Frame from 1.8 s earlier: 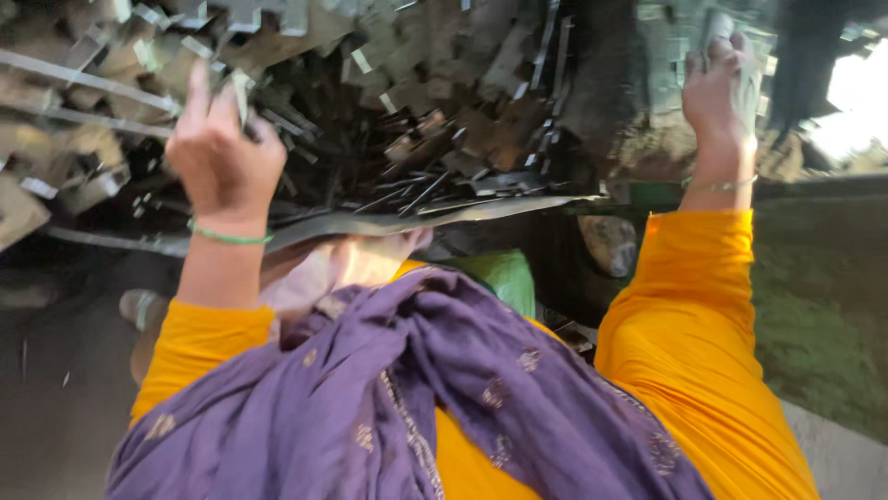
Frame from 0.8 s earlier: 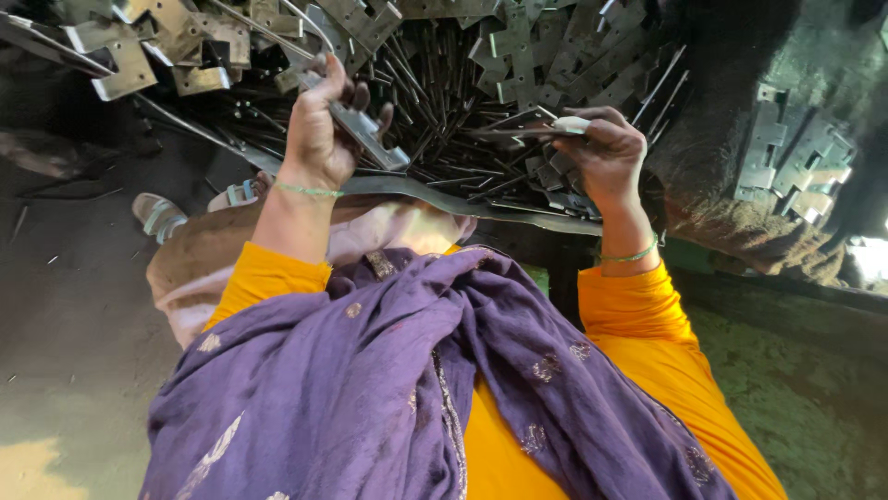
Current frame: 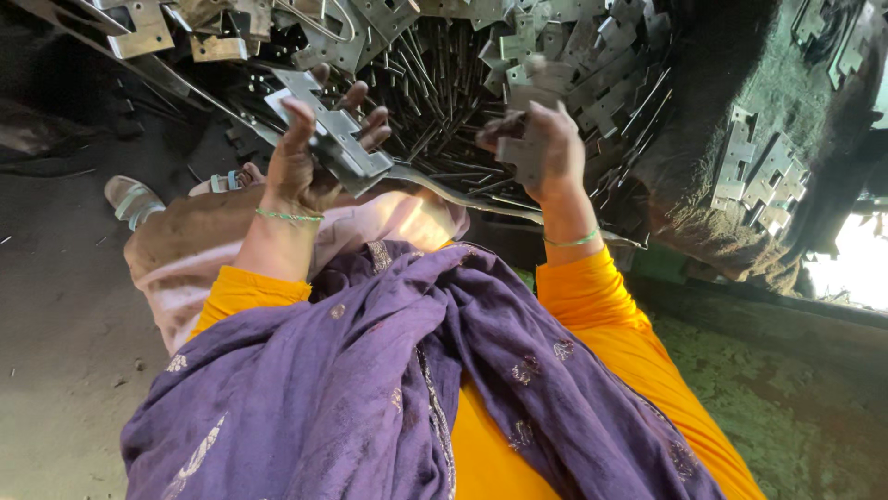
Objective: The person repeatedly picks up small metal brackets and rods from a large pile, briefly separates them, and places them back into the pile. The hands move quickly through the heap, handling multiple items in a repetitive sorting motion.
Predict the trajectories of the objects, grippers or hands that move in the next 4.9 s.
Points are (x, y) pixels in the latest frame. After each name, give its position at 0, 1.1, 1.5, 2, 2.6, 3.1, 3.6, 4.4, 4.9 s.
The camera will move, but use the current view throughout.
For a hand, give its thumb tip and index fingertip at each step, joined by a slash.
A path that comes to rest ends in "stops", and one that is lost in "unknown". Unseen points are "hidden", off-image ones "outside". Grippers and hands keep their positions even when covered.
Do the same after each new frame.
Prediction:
notched metal hinge plate: (329, 129) (328, 152) (378, 131) (388, 115) (788, 173) hidden hidden hidden hidden
notched metal hinge plate: (534, 118) (460, 96) (403, 124) (400, 119) (791, 174) hidden hidden hidden hidden
notched metal hinge plate: hidden hidden hidden hidden (408, 135) (385, 154) (387, 116) (426, 129) (783, 132)
notched metal hinge plate: hidden hidden hidden hidden hidden hidden (543, 130) (443, 145) (786, 132)
left hand: (295, 114)/(324, 76) (310, 142)/(321, 98) (383, 130)/(390, 87) (401, 137)/(405, 102) (414, 148)/(405, 139) (384, 155)/(381, 154) (403, 124)/(403, 118) (433, 107)/(449, 104) (371, 47)/(358, 9)
right hand: (538, 102)/(521, 103) (472, 143)/(477, 116) (442, 161)/(429, 128) (430, 175)/(406, 132) (782, 149)/(814, 128) (511, 133)/(525, 72) (532, 144)/(539, 105) (457, 186)/(452, 145) (742, 121)/(794, 76)

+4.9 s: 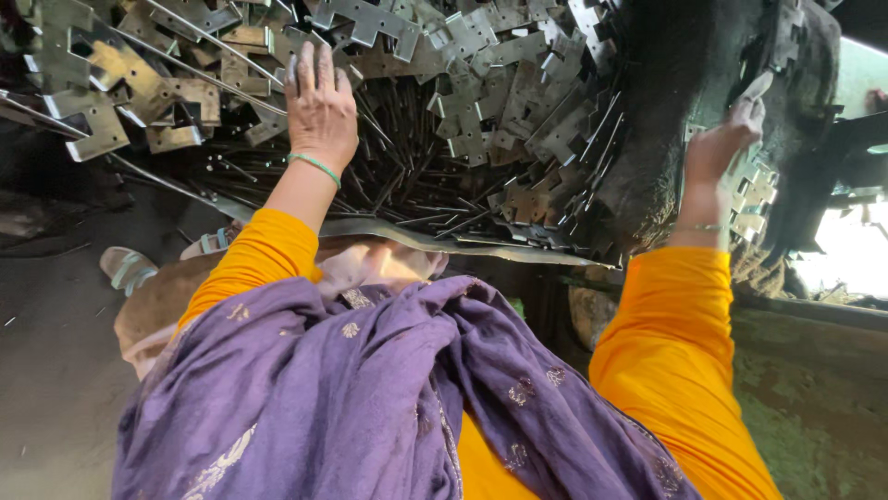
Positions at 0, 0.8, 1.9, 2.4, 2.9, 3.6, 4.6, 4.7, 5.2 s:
notched metal hinge plate: (305, 58) (361, 118) (390, 162) (525, 159) (712, 145) hidden hidden hidden hidden
notched metal hinge plate: hidden (457, 104) (495, 138) (531, 158) (715, 145) hidden hidden hidden hidden
notched metal hinge plate: hidden hidden hidden hidden (368, 101) (337, 118) (400, 175) (407, 176) (721, 130)
notched metal hinge plate: hidden hidden hidden hidden hidden (513, 81) (416, 181) (422, 189) (724, 130)
left hand: (346, 95)/(332, 63) (346, 162)/(348, 100) (393, 130)/(409, 119) (414, 119)/(349, 63) (368, 128)/(365, 97) (362, 111)/(367, 80) (400, 135)/(436, 138) (441, 141)/(448, 139) (348, 79)/(324, 51)
right hand: (704, 126)/(744, 81) (472, 147)/(479, 80) (497, 171)/(503, 139) (537, 176)/(546, 135) (701, 148)/(732, 103) (505, 92)/(532, 59) (433, 204)/(427, 180) (439, 206)/(424, 177) (691, 123)/(710, 82)

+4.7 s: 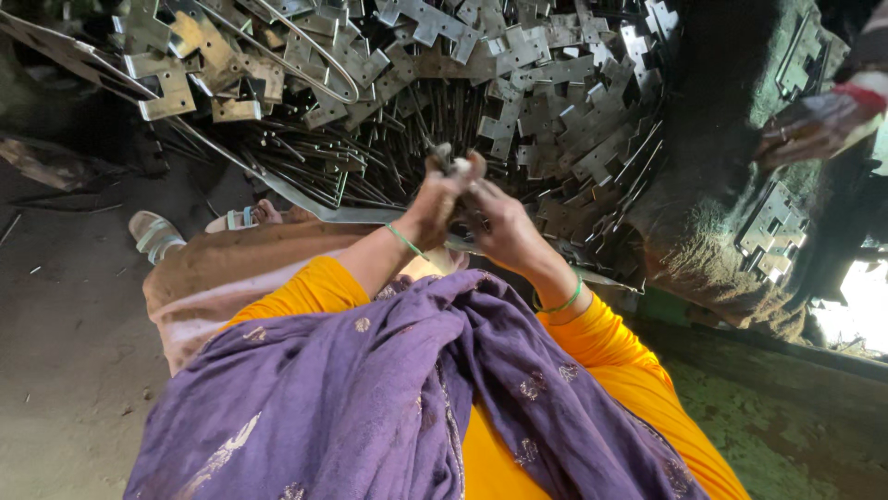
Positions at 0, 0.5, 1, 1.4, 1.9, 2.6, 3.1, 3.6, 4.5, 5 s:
notched metal hinge plate: (451, 174) (749, 173) (721, 158) (721, 158) (721, 158) (721, 158) (721, 158) (721, 158) hidden hidden
notched metal hinge plate: (463, 187) (751, 174) (725, 159) (725, 159) (725, 159) (725, 159) (725, 159) (725, 159) hidden hidden
notched metal hinge plate: hidden (349, 57) (464, 173) (418, 104) (424, 149) (474, 170) (558, 189) (578, 194) (689, 179) (713, 146)
notched metal hinge plate: hidden hidden (503, 123) (499, 122) (586, 194) (488, 177) (565, 192) (584, 197) (694, 184) (717, 147)
notched metal hinge plate: hidden hidden hidden hidden hidden hidden hidden (402, 144) (356, 128) (418, 184)
thin metal rod: hidden hidden hidden hidden hidden (487, 225) (546, 217) (563, 218) hidden hidden
left hand: (476, 149)/(482, 149) (391, 81)/(373, 52) (443, 177)/(454, 169) (416, 135)/(428, 127) (418, 146)/(425, 134) (495, 177)/(477, 156) (419, 145)/(402, 87) (400, 172)/(399, 141) (353, 63)/(374, 71) (420, 200)/(412, 183)
right hand: (465, 212)/(455, 182) (718, 164)/(742, 127) (494, 169)/(498, 118) (511, 166)/(506, 148) (619, 161)/(610, 148) (482, 215)/(478, 165) (571, 208)/(572, 164) (586, 212)/(586, 167) (671, 195)/(699, 162) (684, 148)/(689, 133)

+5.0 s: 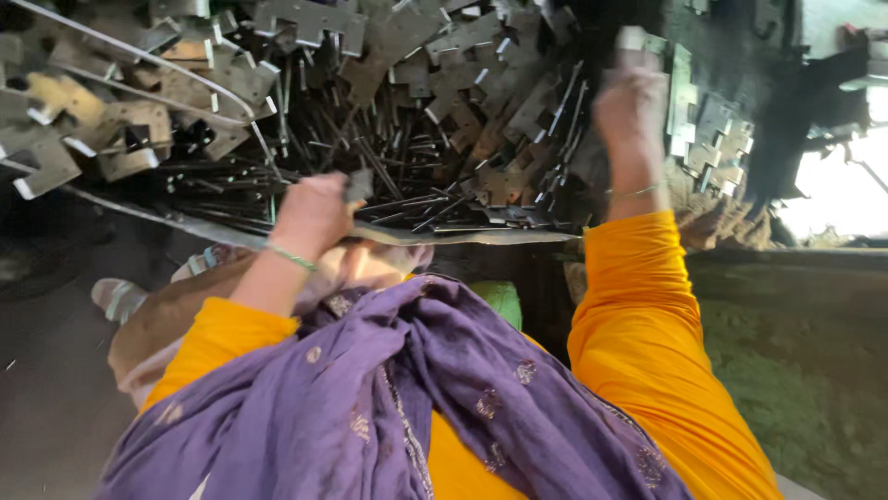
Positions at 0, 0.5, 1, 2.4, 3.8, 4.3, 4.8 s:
notched metal hinge plate: (638, 69) (643, 87) (643, 87) hidden hidden hidden hidden
notched metal hinge plate: (642, 69) (647, 88) (647, 88) hidden hidden hidden hidden
notched metal hinge plate: (350, 187) (344, 195) (336, 192) (501, 109) hidden hidden hidden
notched metal hinge plate: hidden (446, 95) (564, 125) (506, 111) hidden hidden hidden
notched metal hinge plate: hidden hidden hidden (258, 138) (347, 146) (341, 154) (358, 180)
notched metal hinge plate: hidden hidden hidden hidden (462, 56) (512, 108) (373, 185)
left hand: (357, 204)/(344, 189) (358, 201)/(360, 199) (343, 195)/(343, 181) (293, 159)/(276, 128) (331, 170)/(340, 130) (334, 178)/(347, 158) (323, 154)/(359, 144)
right hand: (616, 75)/(618, 58) (457, 113)/(417, 70) (584, 103)/(587, 79) (529, 142)/(514, 112) (465, 92)/(434, 50) (506, 111)/(506, 95) (389, 208)/(383, 173)

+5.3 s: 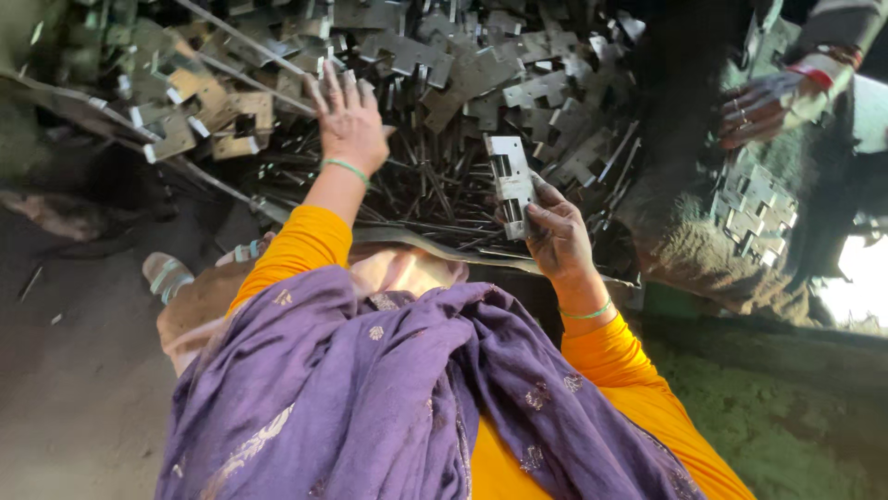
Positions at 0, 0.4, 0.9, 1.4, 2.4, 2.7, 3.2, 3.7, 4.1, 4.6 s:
notched metal hinge plate: (509, 185) (663, 169) hidden hidden hidden hidden hidden hidden hidden hidden
notched metal hinge plate: (515, 185) (668, 174) hidden hidden hidden hidden hidden hidden hidden hidden
notched metal hinge plate: hidden hidden (354, 115) (377, 169) (368, 205) (356, 198) (296, 195) (397, 201) (358, 172) (396, 214)
notched metal hinge plate: hidden hidden hidden (570, 154) (516, 215) (532, 201) (435, 174) (503, 171) (550, 184) (408, 217)
thin metal rod: hidden hidden hidden hidden hidden hidden hidden hidden (393, 176) (400, 215)
left hand: (387, 122)/(357, 77) (343, 132)/(341, 108) (377, 148)/(378, 132) (328, 153)/(334, 146) (386, 212)/(388, 189) (381, 204)/(383, 187) (265, 171)/(269, 140) (405, 198)/(401, 192) (370, 176)/(367, 165) (369, 171)/(406, 181)
right hand: (529, 206)/(520, 171) (653, 195)/(655, 179) (611, 198)/(618, 168) (573, 169)/(577, 148) (542, 193)/(546, 167) (526, 201)/(537, 159) (453, 198)/(433, 161) (498, 184)/(517, 136) (554, 177)/(553, 165) (420, 246)/(409, 206)

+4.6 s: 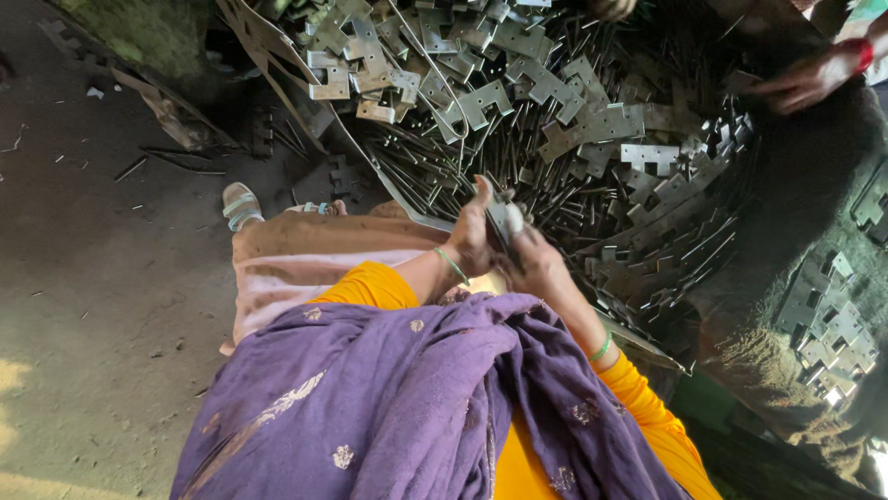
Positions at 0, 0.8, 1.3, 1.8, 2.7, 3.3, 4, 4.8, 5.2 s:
notched metal hinge plate: (497, 222) (640, 236) (685, 262) (780, 298) hidden hidden hidden hidden hidden
notched metal hinge plate: (506, 229) (645, 239) (689, 268) (783, 301) hidden hidden hidden hidden hidden
notched metal hinge plate: hidden (405, 110) (547, 205) (495, 230) (511, 198) (537, 253) (670, 270) (865, 337) (865, 337)
notched metal hinge plate: hidden hidden hidden hidden (681, 253) (566, 254) (698, 276) (868, 340) (868, 340)
notched metal hinge plate: hidden hidden hidden hidden hidden hidden hidden (400, 172) (378, 128)
thin metal rod: (499, 225) (630, 241) hidden hidden hidden hidden hidden hidden hidden
left hand: (489, 177)/(518, 197) (436, 177)/(430, 167) (482, 176)/(503, 179) (468, 236)/(465, 231) (504, 187)/(511, 185) (511, 209)/(538, 217) (492, 142)/(494, 118) (412, 182)/(405, 188) (393, 120)/(402, 87)
right hand: (505, 259)/(511, 220) (651, 259)/(647, 225) (690, 294)/(707, 271) (753, 292)/(776, 272) (666, 262)/(665, 255) (577, 277)/(571, 266) (664, 309)/(670, 273) (759, 260)/(770, 245) (551, 181)/(583, 105)

